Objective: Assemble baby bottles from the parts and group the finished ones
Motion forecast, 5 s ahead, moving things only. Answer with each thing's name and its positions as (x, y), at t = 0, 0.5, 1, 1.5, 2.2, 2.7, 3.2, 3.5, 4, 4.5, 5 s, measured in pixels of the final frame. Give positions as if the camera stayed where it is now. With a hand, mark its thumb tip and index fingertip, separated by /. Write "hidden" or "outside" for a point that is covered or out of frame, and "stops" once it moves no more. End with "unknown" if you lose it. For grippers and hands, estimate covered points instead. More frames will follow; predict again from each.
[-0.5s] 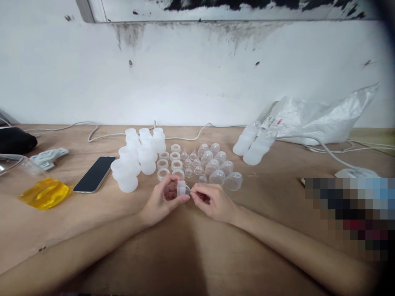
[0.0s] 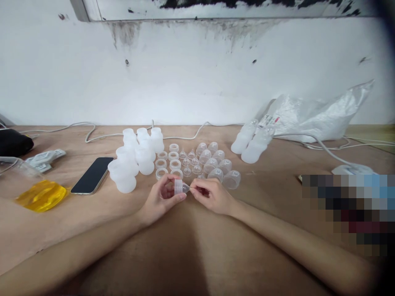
translucent screw collar ring: (178, 187) (179, 188) (181, 187) (181, 187) (186, 185) (185, 185) (198, 182) (196, 184) (198, 184) (195, 188) (195, 190)
clear silicone nipple: (186, 188) (187, 188) (188, 188) (189, 187) (194, 185) (193, 185) (206, 183) (204, 185) (206, 184) (202, 188) (202, 190)
frosted baby bottle body: (122, 176) (122, 176) (122, 176) (122, 176) (122, 176) (148, 177) (170, 177) (169, 180) (173, 185) (171, 189) (172, 190)
left hand: (185, 195)/(180, 182) (187, 195)/(181, 182) (187, 195)/(184, 181) (188, 197)/(185, 180) (168, 196)/(164, 176) unknown
right hand: (192, 191)/(196, 198) (193, 190)/(197, 196) (188, 190)/(191, 191) (185, 192)/(187, 189) (186, 194)/(188, 178) (186, 195)/(187, 178) (198, 192)/(201, 175) (196, 195)/(199, 178) (197, 195)/(198, 178) (194, 197)/(193, 180) (195, 189)/(195, 185)

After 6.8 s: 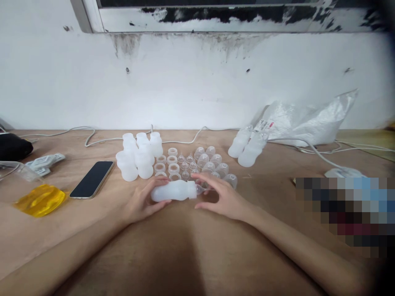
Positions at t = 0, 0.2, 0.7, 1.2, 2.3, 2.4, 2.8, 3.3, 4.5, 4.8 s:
translucent screw collar ring: (193, 190) (193, 190) (193, 192) (193, 193) (183, 177) (182, 176) (186, 180) (188, 187) (189, 191) (190, 193)
clear silicone nipple: (201, 190) (200, 190) (201, 192) (201, 193) (190, 175) (190, 173) (193, 179) (197, 185) (197, 191) (198, 193)
frosted baby bottle body: (171, 192) (171, 192) (172, 193) (171, 195) (164, 185) (163, 184) (165, 187) (167, 192) (168, 193) (169, 195)
clear dome bottle cap: (230, 181) (230, 181) (230, 181) (230, 181) (224, 167) (214, 173) (204, 179) (201, 185) (200, 191) (201, 193)
left hand: (167, 200)/(169, 184) (168, 201)/(169, 184) (166, 202)/(172, 188) (169, 206)/(173, 185) (164, 193)/(162, 179) (163, 192)/(162, 178) (164, 195)/(164, 180) (168, 200)/(169, 184) (168, 201)/(170, 185) (168, 202)/(169, 188)
right hand: (196, 201)/(190, 177) (195, 199)/(189, 182) (192, 197)/(191, 188) (193, 196)/(191, 188) (225, 173)/(227, 160) (219, 179)/(216, 160) (205, 189)/(203, 173) (200, 195)/(197, 178) (198, 198)/(192, 182) (197, 201)/(192, 184)

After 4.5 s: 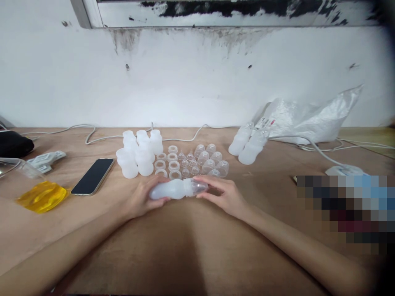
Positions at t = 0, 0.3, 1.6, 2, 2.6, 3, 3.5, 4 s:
translucent screw collar ring: (189, 187) (190, 190) (295, 138) (277, 146) stops
clear silicone nipple: (197, 187) (198, 189) (304, 138) (284, 142) (282, 143) stops
frosted baby bottle body: (169, 190) (169, 192) (265, 145) (264, 161) stops
clear dome bottle cap: (199, 187) (200, 189) (310, 138) (286, 142) (282, 142) stops
left hand: (168, 197)/(170, 182) (168, 199)/(169, 185) (167, 195)/(165, 174) (170, 201)/(174, 183) (170, 198)/(173, 182) (172, 221)/(182, 188) (173, 224)/(184, 192) (174, 224)/(183, 193)
right hand: (198, 195)/(192, 179) (197, 198)/(192, 181) (284, 149)/(293, 129) (267, 146)/(277, 142) (263, 140)/(280, 123) (189, 221)/(181, 189) (190, 221)/(182, 193) unknown

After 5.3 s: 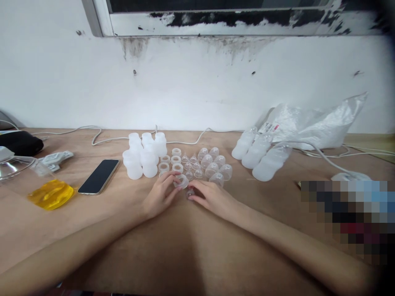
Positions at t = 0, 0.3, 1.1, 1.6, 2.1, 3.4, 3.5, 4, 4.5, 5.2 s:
translucent screw collar ring: (181, 182) (181, 179) (183, 181) (190, 185) (184, 188) (186, 189) (186, 189) (186, 192) (185, 194) (182, 189)
clear silicone nipple: (191, 193) (190, 191) (189, 188) (190, 186) (184, 191) (186, 190) (186, 191) (186, 185) (186, 187) (184, 183)
left hand: (179, 187)/(181, 186) (178, 186)/(179, 184) (180, 186)/(181, 176) (185, 191)/(189, 181) (180, 189)/(181, 188) (181, 191)/(181, 187) (180, 193)/(181, 188) (180, 193)/(179, 191) (180, 194)/(178, 197) (177, 189)/(177, 188)
right hand: (191, 198)/(188, 191) (190, 194)/(186, 189) (187, 185)/(189, 178) (189, 183)/(194, 181) (188, 189)/(184, 185) (190, 192)/(184, 184) (190, 192)/(185, 184) (189, 191)/(190, 190) (190, 192)/(187, 192) (183, 192)/(184, 179)

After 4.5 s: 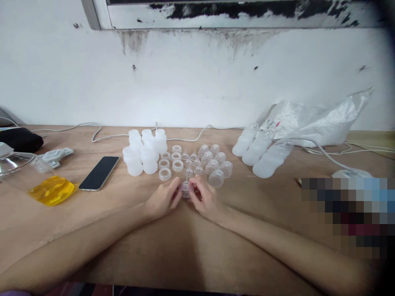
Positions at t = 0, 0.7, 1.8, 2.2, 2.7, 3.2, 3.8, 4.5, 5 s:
translucent screw collar ring: (186, 190) (183, 185) (190, 178) (196, 182) (195, 188) stops
clear silicone nipple: (186, 183) (184, 179) (197, 178) (204, 182) (203, 187) stops
frosted baby bottle body: (149, 160) (149, 160) (148, 161) (170, 184) (178, 190) (175, 189) stops
left hand: (181, 190)/(178, 193) (177, 185)/(177, 184) (153, 158)/(143, 153) (174, 189)/(175, 173) (183, 198)/(188, 178) (176, 197)/(184, 178) (176, 197)/(175, 181) (176, 196)/(180, 181) (176, 198)/(177, 179)
right hand: (190, 188)/(188, 188) (183, 188)/(184, 175) (188, 185)/(190, 172) (194, 192)/(195, 174) (194, 199)/(194, 180) (194, 198)/(194, 179) (193, 195)/(193, 178) (193, 195)/(194, 180) (196, 195)/(192, 181)

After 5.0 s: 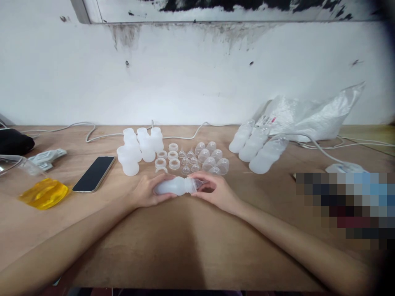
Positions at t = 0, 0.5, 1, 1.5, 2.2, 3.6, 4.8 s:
translucent screw collar ring: (191, 186) (194, 188) (194, 186) (193, 184) (192, 184) (192, 185) (198, 178)
clear silicone nipple: (199, 185) hidden hidden hidden (199, 184) (201, 183) (205, 179)
frosted baby bottle body: (171, 187) (176, 188) (176, 186) (176, 184) (172, 184) (175, 185) (175, 177)
left hand: (173, 197)/(174, 178) (175, 196)/(180, 182) (176, 195)/(180, 180) (172, 192)/(178, 182) (175, 194)/(177, 175) (174, 194)/(180, 182) (169, 187)/(170, 172)
right hand: (193, 194)/(189, 179) (192, 180)/(196, 197) (194, 180)/(190, 178) (194, 181)/(196, 183) (194, 192)/(190, 178) (192, 185)/(188, 178) (198, 182)/(195, 171)

